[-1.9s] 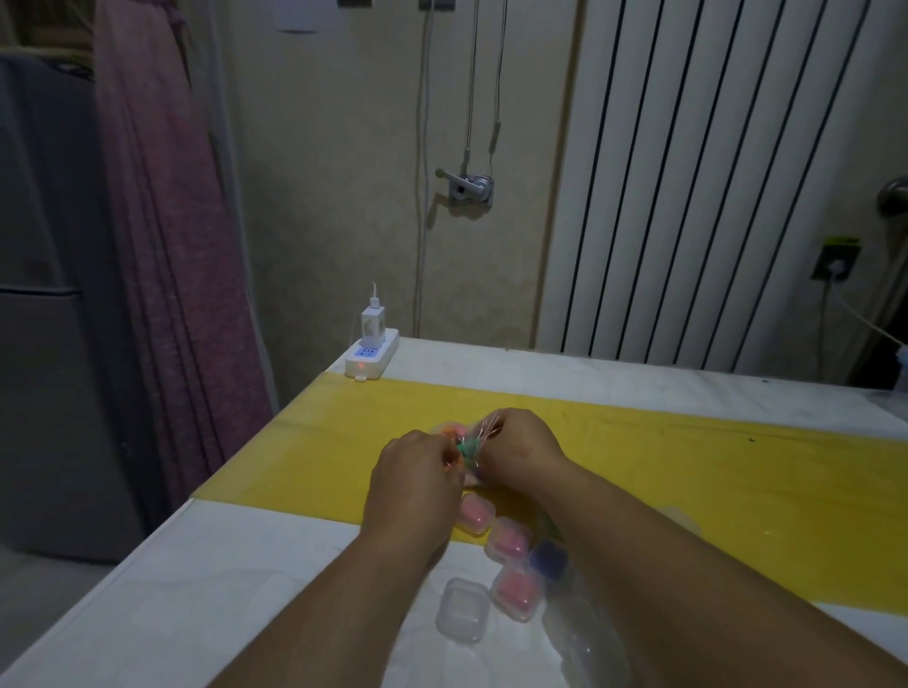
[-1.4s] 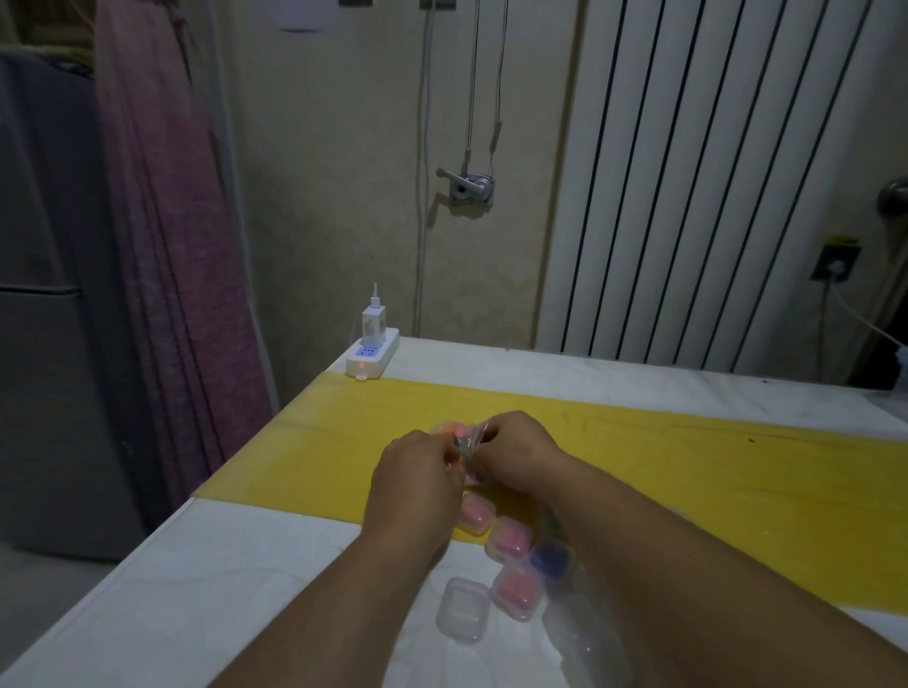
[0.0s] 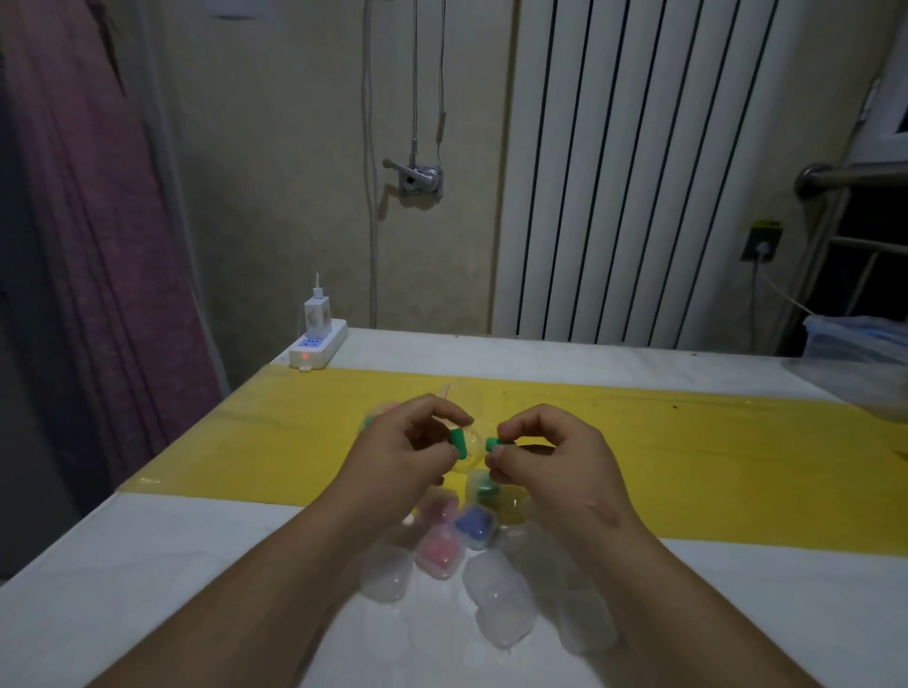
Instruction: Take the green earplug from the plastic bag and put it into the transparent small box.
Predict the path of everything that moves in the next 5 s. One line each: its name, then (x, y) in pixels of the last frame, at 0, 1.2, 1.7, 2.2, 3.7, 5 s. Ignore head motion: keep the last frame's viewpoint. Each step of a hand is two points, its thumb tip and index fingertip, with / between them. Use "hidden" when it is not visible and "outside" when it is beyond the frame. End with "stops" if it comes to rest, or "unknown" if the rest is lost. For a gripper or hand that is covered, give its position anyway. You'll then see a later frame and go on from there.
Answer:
green earplug: (458, 443) (466, 462) (480, 461) (490, 453) (464, 468) (473, 479)
green earplug: (492, 444) (475, 451) (482, 446) (489, 441) (466, 459) (474, 467)
small transparent box: (386, 573) (386, 573) (415, 505) (443, 436) (450, 433) (460, 440)
left hand: (447, 451)/(466, 429) (463, 443)/(468, 452) (407, 592)/(388, 529) (432, 453)/(447, 405) (455, 450)/(470, 398) (471, 449)/(462, 424)
right hand: (493, 452)/(500, 442) (474, 461)/(473, 449) (488, 455)/(488, 444) (504, 442)/(491, 434) (470, 443)/(461, 449) (474, 447)/(465, 472)

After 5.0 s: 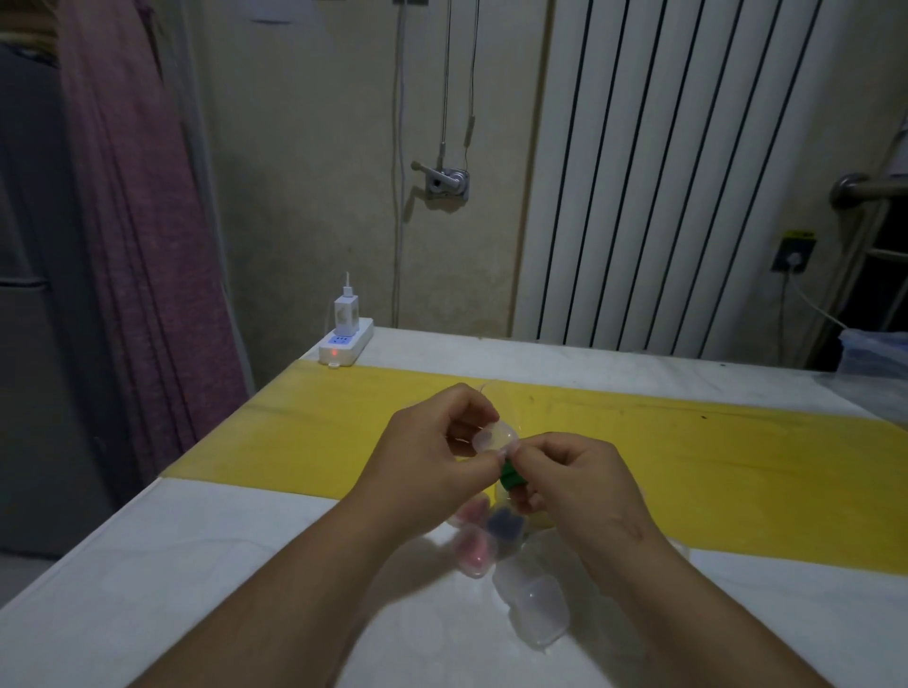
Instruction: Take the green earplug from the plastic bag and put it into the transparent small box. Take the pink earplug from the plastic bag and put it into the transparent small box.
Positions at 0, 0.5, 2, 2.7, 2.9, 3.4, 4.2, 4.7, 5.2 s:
clear plastic bag of earplugs: hidden hidden hidden hidden hidden hidden (463, 429) (432, 420) (427, 423)
green earplug: (512, 479) (520, 475) (504, 456) (513, 441) (512, 443) (478, 465) (436, 531) stops
green earplug: (509, 468) (516, 464) (503, 442) (513, 431) (512, 431) (481, 455) (437, 522) stops
small transparent box: (495, 441) (483, 447) (478, 443) (516, 436) (512, 437) (479, 455) (437, 526) stops
left hand: (508, 450)/(499, 425) (463, 449)/(496, 426) (498, 468)/(502, 425) (476, 439)/(497, 431) (496, 448)/(491, 431) (473, 447)/(468, 433) (412, 431)/(437, 409) (421, 436)/(430, 425) (421, 438)/(426, 423)
right hand: (510, 449)/(501, 473) (520, 445)/(509, 461) (518, 437)/(522, 424) (513, 431)/(523, 423) (525, 423)/(516, 426) (510, 431)/(508, 433) (538, 426)/(519, 419) (466, 421)/(457, 430) (454, 439)/(444, 442)

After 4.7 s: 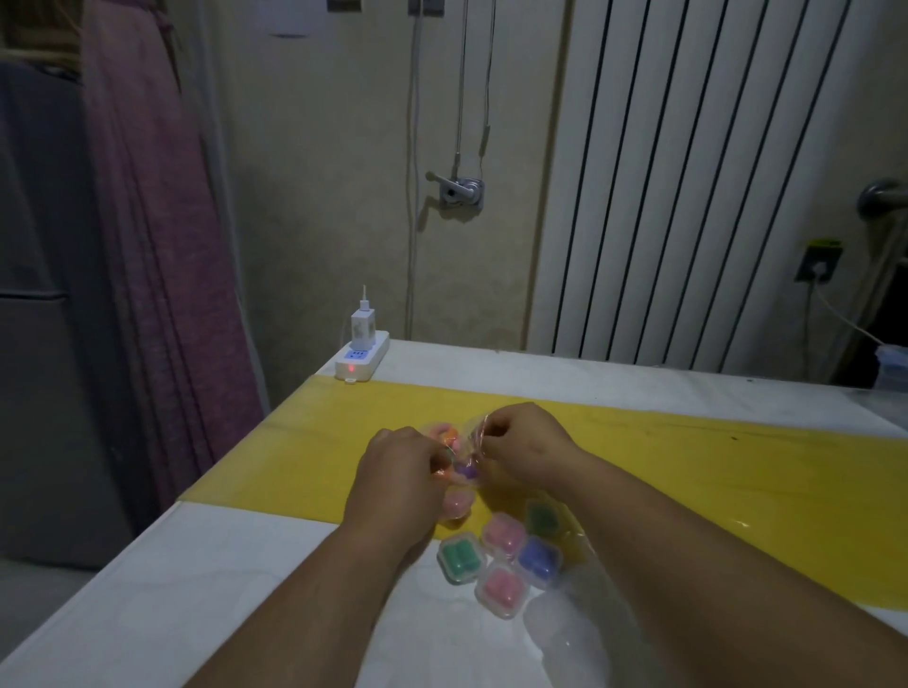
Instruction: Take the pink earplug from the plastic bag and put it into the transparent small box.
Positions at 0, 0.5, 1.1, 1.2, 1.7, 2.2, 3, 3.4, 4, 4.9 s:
pink earplug: hidden hidden hidden hidden hidden hidden hidden hidden (518, 451) (535, 479)
left hand: (443, 460)/(451, 448) (443, 462)/(448, 446) (439, 457)/(444, 449) (442, 458)/(445, 449) (443, 461)/(445, 453) (442, 462)/(446, 451) (442, 464)/(449, 454) (444, 464)/(449, 453) (430, 469)/(443, 453) (531, 475)/(532, 459)
right hand: (488, 445)/(480, 455) (476, 462)/(466, 466) (469, 450)/(468, 444) (475, 453)/(472, 449) (465, 473)/(458, 473) (471, 476)/(462, 480) (460, 481)/(462, 489) (458, 476)/(470, 491) (520, 444)/(523, 453) (599, 471)/(596, 463)

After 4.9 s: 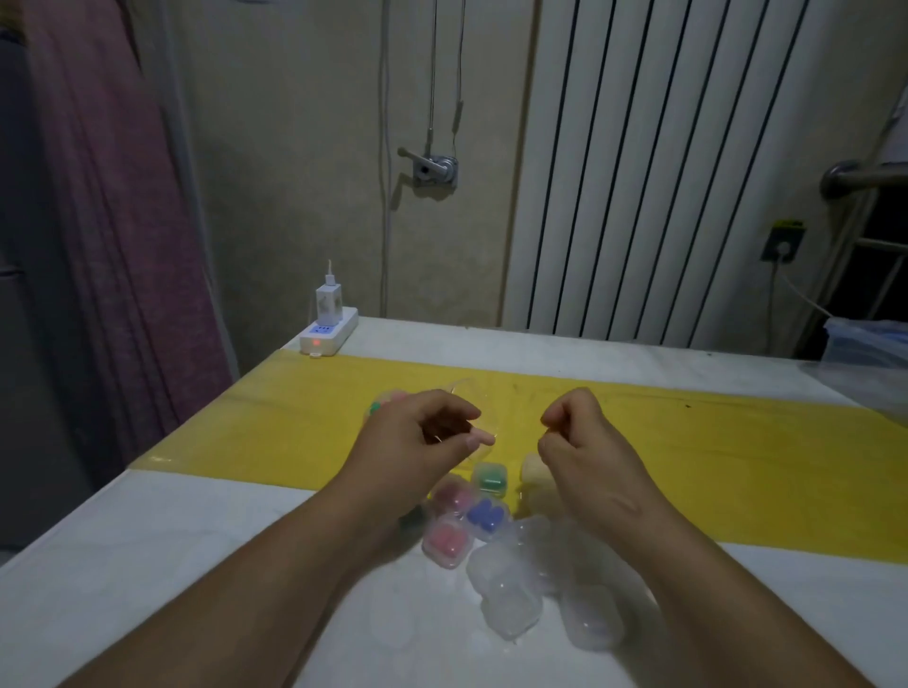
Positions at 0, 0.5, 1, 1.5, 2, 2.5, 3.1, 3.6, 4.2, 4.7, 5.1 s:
small transparent box: (492, 569) (492, 569) (492, 569) (492, 569) (492, 569) (471, 457) (472, 444) (468, 421) (475, 425) (466, 434) (478, 426)
pink earplug: (482, 437) (490, 445) (498, 447) (494, 442) (509, 439) (517, 445) hidden hidden hidden hidden hidden
pink earplug: hidden (532, 430) (502, 430) (505, 429) (515, 428) (519, 433) hidden hidden hidden hidden hidden
left hand: (479, 434)/(480, 418) (489, 442)/(482, 428) (497, 443)/(489, 438) (496, 444)/(489, 438) (494, 584)/(526, 528) (473, 498)/(481, 436) (469, 476)/(480, 415) (458, 417)/(474, 395) (460, 445)/(483, 405) (471, 454)/(476, 427) (484, 438)/(477, 411)
right hand: (543, 428)/(541, 421) (526, 436)/(523, 418) (501, 421)/(509, 432) (499, 428)/(510, 429) (517, 425)/(523, 427) (532, 429)/(519, 427) (482, 454)/(485, 447) (516, 435)/(499, 435) (485, 441)/(487, 438) (488, 425)/(483, 465) (487, 431)/(483, 444)

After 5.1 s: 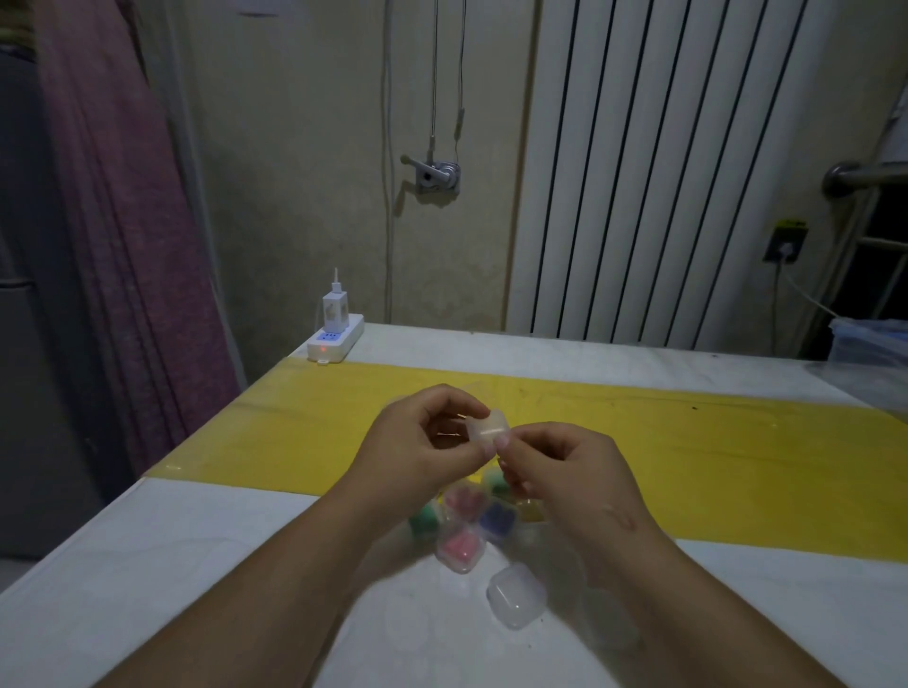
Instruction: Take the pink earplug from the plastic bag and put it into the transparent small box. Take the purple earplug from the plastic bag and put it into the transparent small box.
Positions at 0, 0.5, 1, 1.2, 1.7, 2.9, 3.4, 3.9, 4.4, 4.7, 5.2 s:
clear plastic bag of earplugs: (450, 428) (450, 428) (450, 428) (450, 428) (450, 428) (450, 428) (450, 428) (450, 428) (425, 417) (410, 410) (402, 411)
small transparent box: (488, 431) (484, 419) (479, 434) (474, 432) (462, 435) (500, 431) (446, 438) (394, 490) (396, 505) stops
pink earplug: hidden hidden hidden (526, 425) (492, 440) (497, 437) (444, 444) (419, 478) (395, 509) stops
pink earplug: hidden hidden hidden (528, 418) (492, 425) (499, 426) (446, 433) (421, 468) (398, 500) stops
left hand: (494, 442)/(487, 416) (463, 397)/(472, 370) (489, 455)/(497, 409) (489, 451)/(489, 409) (498, 462)/(492, 417) (492, 438)/(488, 404) (437, 432)/(456, 417) (375, 472)/(389, 468) (411, 421)/(417, 395) (406, 423)/(417, 417) (399, 421)/(411, 415)
right hand: (497, 436)/(494, 449) (508, 436)/(502, 447) (534, 423)/(520, 429) (542, 419)/(532, 410) (499, 431)/(495, 429) (523, 402)/(502, 422) (534, 403)/(519, 423) (525, 427)/(512, 435) (506, 427)/(485, 427) (451, 420)/(443, 424) (424, 437)/(429, 440)

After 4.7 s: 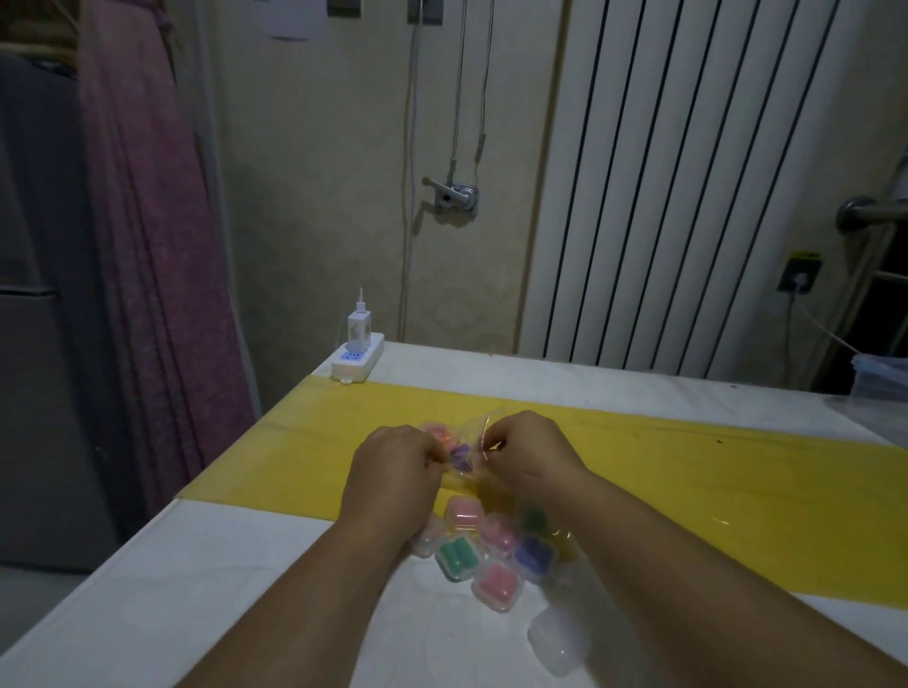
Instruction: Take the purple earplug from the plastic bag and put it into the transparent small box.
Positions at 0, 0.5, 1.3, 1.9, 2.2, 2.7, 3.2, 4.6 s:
purple earplug: (461, 462) hidden hidden (544, 472) (545, 473) (540, 482) (548, 485) (562, 483)
purple earplug: (461, 452) hidden hidden (544, 460) (552, 482) (574, 476) (565, 461) (565, 470)
left hand: (438, 453)/(448, 446) (431, 450)/(443, 444) (434, 451)/(440, 447) (527, 459)/(549, 453) (536, 476)/(552, 454) (536, 488)/(527, 473) (536, 485)/(539, 477) (576, 652)/(591, 593)
right hand: (482, 450)/(473, 453) (453, 466)/(459, 469) (475, 443)/(461, 444) (552, 466)/(544, 457) (546, 490)/(561, 476) (579, 456)/(591, 465) (569, 464)/(573, 444) (576, 483)/(567, 470)

